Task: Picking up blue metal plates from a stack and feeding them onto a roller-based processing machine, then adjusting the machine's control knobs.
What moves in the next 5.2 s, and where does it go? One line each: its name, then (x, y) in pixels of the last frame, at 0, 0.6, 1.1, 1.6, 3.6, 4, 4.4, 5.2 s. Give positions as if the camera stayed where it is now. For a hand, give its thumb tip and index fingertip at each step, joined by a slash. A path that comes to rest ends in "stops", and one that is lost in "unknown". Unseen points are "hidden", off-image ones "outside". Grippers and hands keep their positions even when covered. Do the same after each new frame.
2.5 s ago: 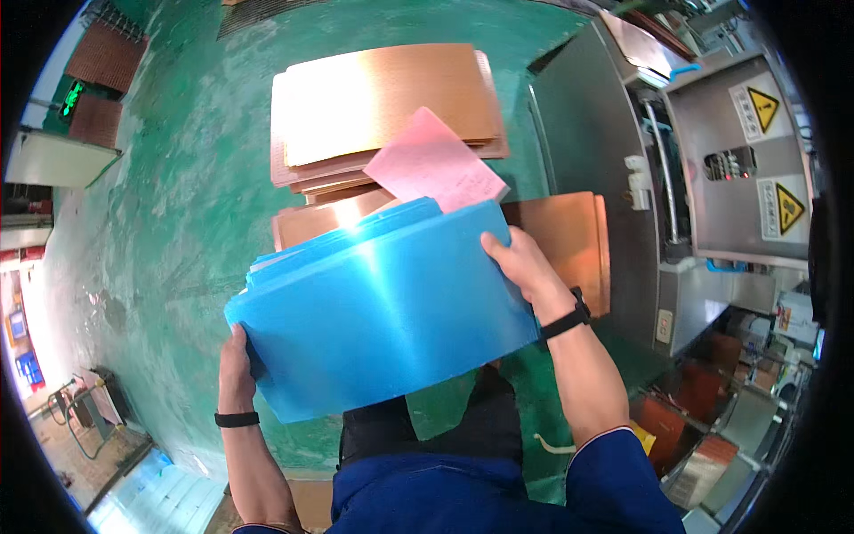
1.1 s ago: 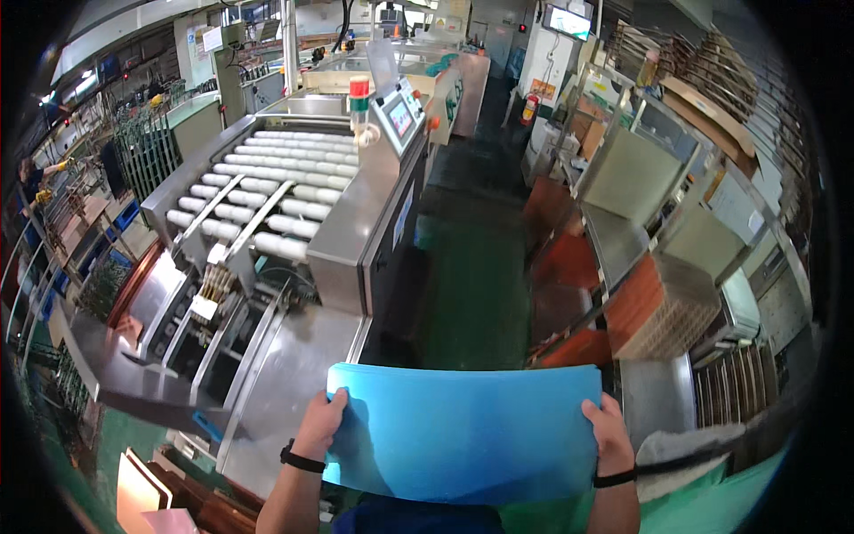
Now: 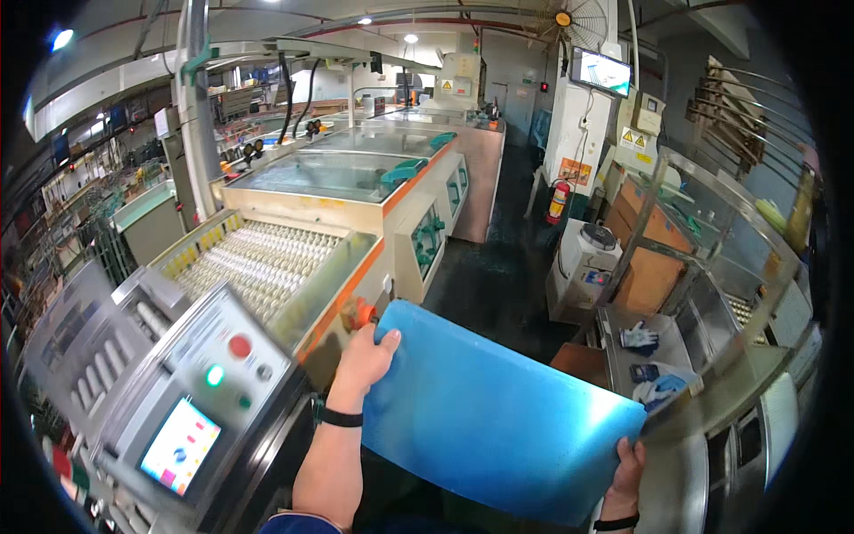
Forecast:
stack of blue metal plates: (496, 414) (441, 221) (416, 187) (398, 190) (401, 170) (387, 183) (389, 184) (407, 196)
blue metal plate: hidden hidden hidden hidden (353, 174) (262, 241) (278, 241) (313, 194)
left hand: (394, 335)/(383, 335) (365, 180)/(358, 188) (344, 164)/(333, 173) (371, 188)/(358, 182) (323, 202)/(323, 203) (258, 286)/(261, 287) (281, 283)/(268, 288) (382, 195)/(376, 201)
right hand: (626, 439)/(620, 427) (516, 223)/(511, 227) (469, 175)/(466, 178) (460, 180)/(455, 186) (430, 165)/(430, 163) (426, 166)/(427, 161) (427, 165)/(427, 161) (423, 169)/(426, 174)

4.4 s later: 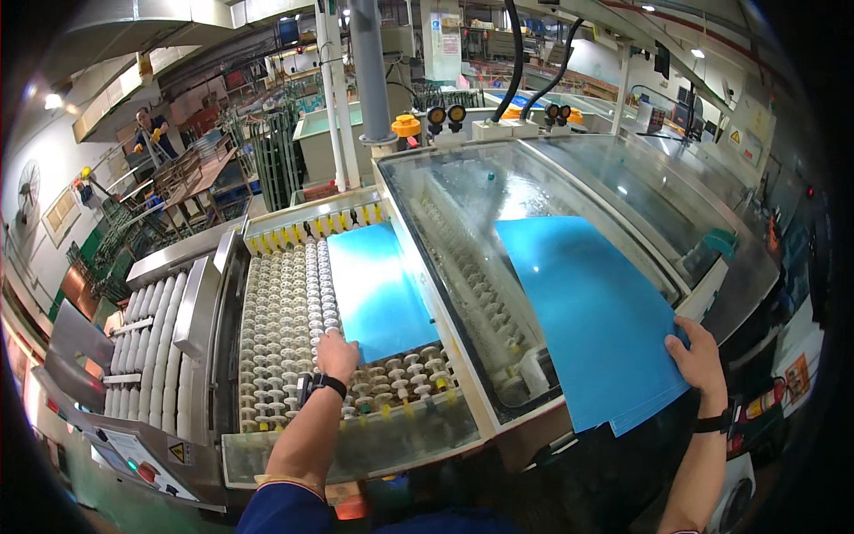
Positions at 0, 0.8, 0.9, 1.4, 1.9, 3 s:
stack of blue metal plates: (594, 318) (600, 371) (597, 377) (623, 368) (609, 319) (605, 310)
blue metal plate: (380, 290) (413, 295) stops
blue metal plate: hidden (555, 307) (555, 309) (560, 296) (383, 247) (339, 311)
left hand: (355, 345)/(338, 338) (538, 382)/(527, 370) (534, 388)/(528, 384) (498, 361)/(491, 371) (336, 340)/(345, 330) (339, 386)/(306, 359)
right hand: (672, 339)/(681, 319) (663, 333)/(662, 336) (648, 323)/(648, 329) (660, 330)/(662, 328) (676, 337)/(682, 322) (676, 336)/(680, 320)

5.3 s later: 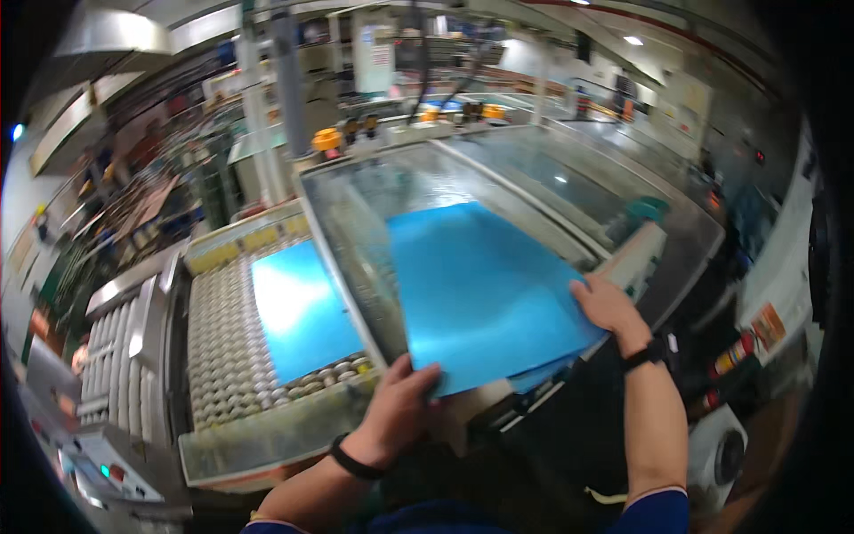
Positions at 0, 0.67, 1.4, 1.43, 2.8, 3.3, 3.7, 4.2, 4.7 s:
stack of blue metal plates: (547, 334) (503, 281) (502, 281) (502, 282) (524, 362) (528, 356) (514, 354) (517, 342) (564, 350)
blue metal plate: (480, 296) (223, 301) (235, 322) (235, 322) (297, 297) stops
blue metal plate: hidden hidden hidden hidden (504, 295) (502, 292) (497, 296) (490, 287) (484, 300)
left hand: (435, 370)/(441, 357) (199, 368)/(202, 359) (241, 376)/(219, 363) (244, 378)/(219, 363) (460, 355)/(460, 361) (435, 361)/(437, 359) (440, 383)/(434, 366) (389, 367)/(403, 370) (436, 381)/(444, 363)
right hand: (572, 283)/(581, 283) (578, 283)/(583, 283) (582, 284)/(588, 284) (581, 284)/(587, 285) (573, 282)/(577, 287) (571, 283)/(577, 286) (567, 302)/(569, 304) (569, 290)/(568, 295) (585, 285)/(591, 292)

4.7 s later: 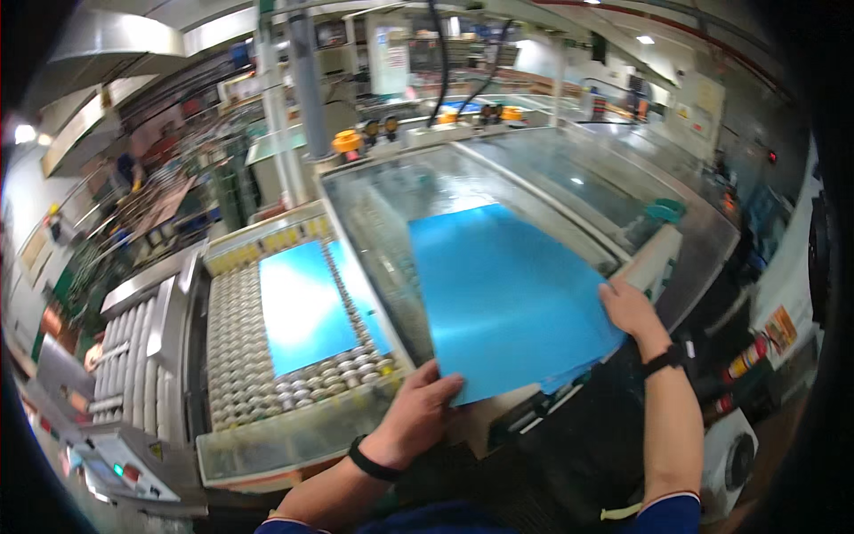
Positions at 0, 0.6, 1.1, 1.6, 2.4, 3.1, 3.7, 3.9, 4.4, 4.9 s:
stack of blue metal plates: (580, 350) (571, 329) (549, 290) (518, 283) (519, 282) (505, 289) (524, 314) (526, 317) (529, 333) (552, 320)
blue metal plate: (504, 300) (485, 297) (411, 298) (235, 338) (252, 339) (287, 336) stops
blue metal plate: hidden hidden hidden hidden hidden hidden (513, 289) (515, 289) (513, 288) (492, 300)
left hand: (457, 381)/(465, 363) (444, 365)/(449, 354) (341, 353)/(348, 337) (204, 381)/(207, 369) (263, 393)/(232, 374) (433, 357)/(432, 341) (502, 353)/(501, 363) (505, 355)/(502, 367) (484, 347)/(486, 365) (419, 374)/(425, 387)
right hand: (601, 285)/(606, 291) (598, 282)/(602, 285) (593, 284)/(598, 286) (599, 283)/(603, 288) (600, 282)/(605, 285) (562, 300)/(572, 300) (588, 290)/(592, 285) (590, 288)/(591, 283) (599, 287)/(589, 281) (582, 295)/(594, 283)

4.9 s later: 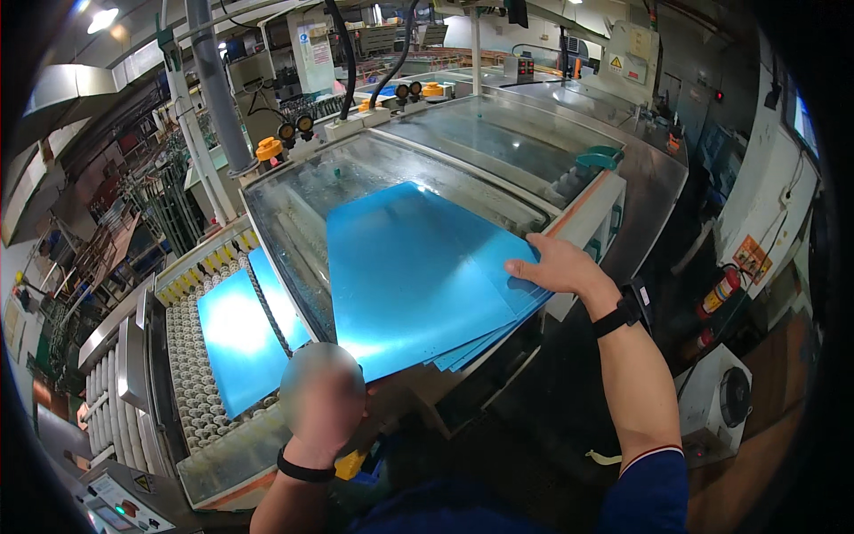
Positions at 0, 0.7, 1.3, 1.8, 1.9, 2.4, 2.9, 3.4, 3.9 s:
stack of blue metal plates: (487, 291) (506, 260) (510, 271) (507, 263) (508, 262) (483, 256) (451, 257) stops
blue metal plate: (244, 342) (244, 342) (256, 328) (258, 330) (275, 317) stops
blue metal plate: (414, 280) (415, 280) (417, 286) (417, 286) (417, 286) (358, 291) (197, 333) (205, 342) (212, 340)
left hand: (348, 365)/(356, 377) (359, 378)/(372, 374) (282, 391)/(271, 383) (299, 374)/(295, 367) (312, 369)/(324, 364) (290, 362)/(296, 349) (179, 389)/(184, 384) (190, 397)/(194, 393) (230, 401)/(207, 388)
right hand: (513, 261)/(530, 245) (524, 245)/(538, 235) (525, 244)/(538, 238) (523, 247)/(536, 241) (522, 246)/(535, 240) (521, 247)/(535, 239) (529, 246)/(543, 237) stops

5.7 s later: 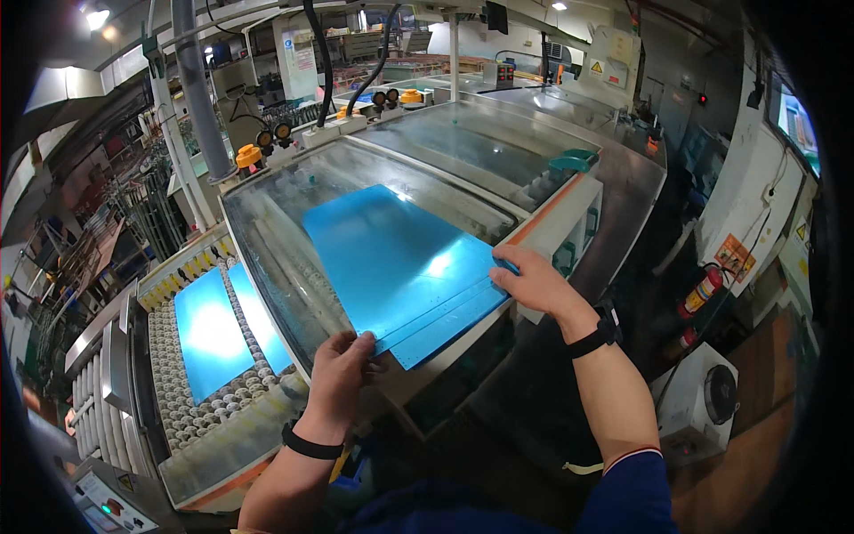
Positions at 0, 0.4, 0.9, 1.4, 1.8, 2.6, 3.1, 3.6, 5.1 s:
stack of blue metal plates: (440, 314) (443, 310) (448, 309) (453, 296) (455, 297) (407, 261) (407, 260) (411, 261) (433, 291)
blue metal plate: (398, 263) (390, 251) (366, 275) (365, 274) (367, 276) (179, 324) (188, 369) (197, 362) (360, 275)
left hand: (371, 337)/(374, 338) (344, 326)/(352, 328) (303, 350)/(304, 346) (291, 337)/(294, 339) (296, 331)/(301, 329) (166, 389)/(166, 379) (175, 421)/(176, 416) (208, 413)/(184, 405) (287, 349)/(295, 355)
right hand: (494, 270)/(495, 254) (503, 267)/(502, 253) (467, 252)/(480, 247) (471, 254)/(482, 246) (471, 256)/(483, 244) (481, 254)/(492, 240) (486, 252)/(495, 238) (486, 254)/(496, 240) (465, 251)/(475, 251)

